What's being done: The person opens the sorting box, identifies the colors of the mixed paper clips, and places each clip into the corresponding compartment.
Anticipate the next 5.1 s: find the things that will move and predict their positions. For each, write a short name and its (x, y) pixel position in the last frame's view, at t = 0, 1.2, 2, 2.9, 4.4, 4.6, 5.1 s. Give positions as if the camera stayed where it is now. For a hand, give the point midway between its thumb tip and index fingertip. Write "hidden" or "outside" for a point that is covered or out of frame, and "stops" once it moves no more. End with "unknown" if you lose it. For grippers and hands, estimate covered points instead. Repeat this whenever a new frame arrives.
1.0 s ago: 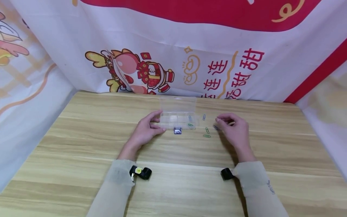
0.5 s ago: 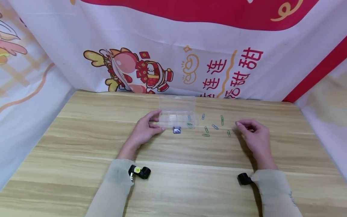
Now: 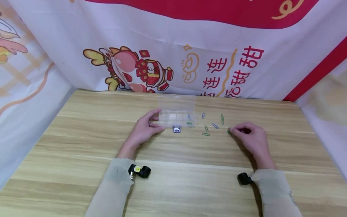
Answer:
green paper clip: (229, 131) (227, 131) (233, 125) (216, 122) (191, 123) (190, 123) hidden
right hand: (229, 127) (228, 130) (232, 123) (216, 121) (193, 120) (193, 120) (198, 120)

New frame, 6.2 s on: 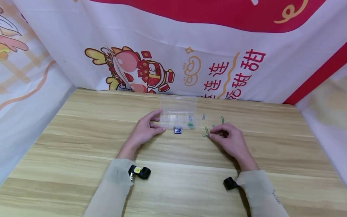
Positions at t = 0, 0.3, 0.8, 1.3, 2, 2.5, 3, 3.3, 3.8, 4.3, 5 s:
green paper clip: (206, 136) (206, 136) (206, 135) (208, 134) (212, 126) (213, 125) (208, 124) (200, 123) (193, 123) (192, 124) hidden
right hand: (207, 133) (206, 134) (207, 135) (208, 133) (213, 126) (213, 125) (208, 125) (200, 123) (194, 122) (193, 122) (210, 122)

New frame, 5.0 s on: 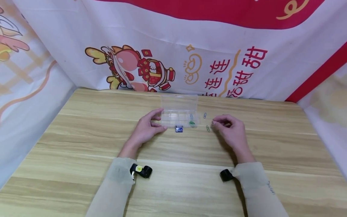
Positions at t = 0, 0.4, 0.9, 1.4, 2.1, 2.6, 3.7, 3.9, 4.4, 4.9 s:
green paper clip: hidden (224, 122) (224, 122) (223, 121) (221, 122) (221, 122) (225, 115) (225, 116) (218, 118) (201, 119)
right hand: (211, 120) (226, 122) (223, 123) (223, 123) (222, 123) (222, 123) (226, 115) (225, 115) (217, 118) (202, 119)

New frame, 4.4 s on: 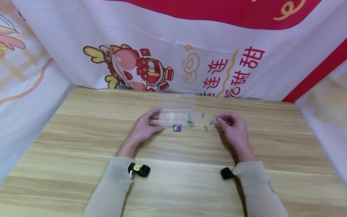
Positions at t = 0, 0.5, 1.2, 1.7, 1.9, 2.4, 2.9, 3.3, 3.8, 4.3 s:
green paper clip: (216, 117) (199, 118) (194, 120) (191, 123) hidden hidden hidden hidden hidden hidden
right hand: (215, 117) (200, 118) (195, 120) (194, 121) (194, 121) (194, 121) (195, 121) (206, 119) (222, 118) (211, 121)

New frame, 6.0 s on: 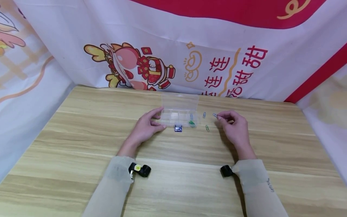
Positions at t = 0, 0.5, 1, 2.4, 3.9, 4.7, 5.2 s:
blue paper clip: (215, 115) (206, 116) (195, 114) (192, 117) hidden hidden hidden
right hand: (216, 115) (207, 116) (196, 114) (197, 113) (221, 117) (222, 117) (222, 114)

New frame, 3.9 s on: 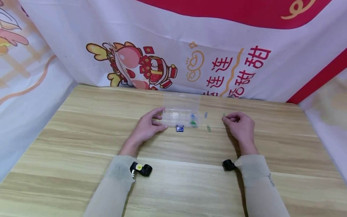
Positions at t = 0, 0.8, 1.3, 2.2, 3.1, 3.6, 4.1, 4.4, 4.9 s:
green paper clip: (224, 116) (222, 116) (223, 113) (213, 115) (196, 119) (196, 120) (194, 122) hidden hidden
right hand: (223, 117) (224, 117) (224, 115) (213, 115) (197, 119) (198, 120) (198, 120) (205, 120) (215, 123)

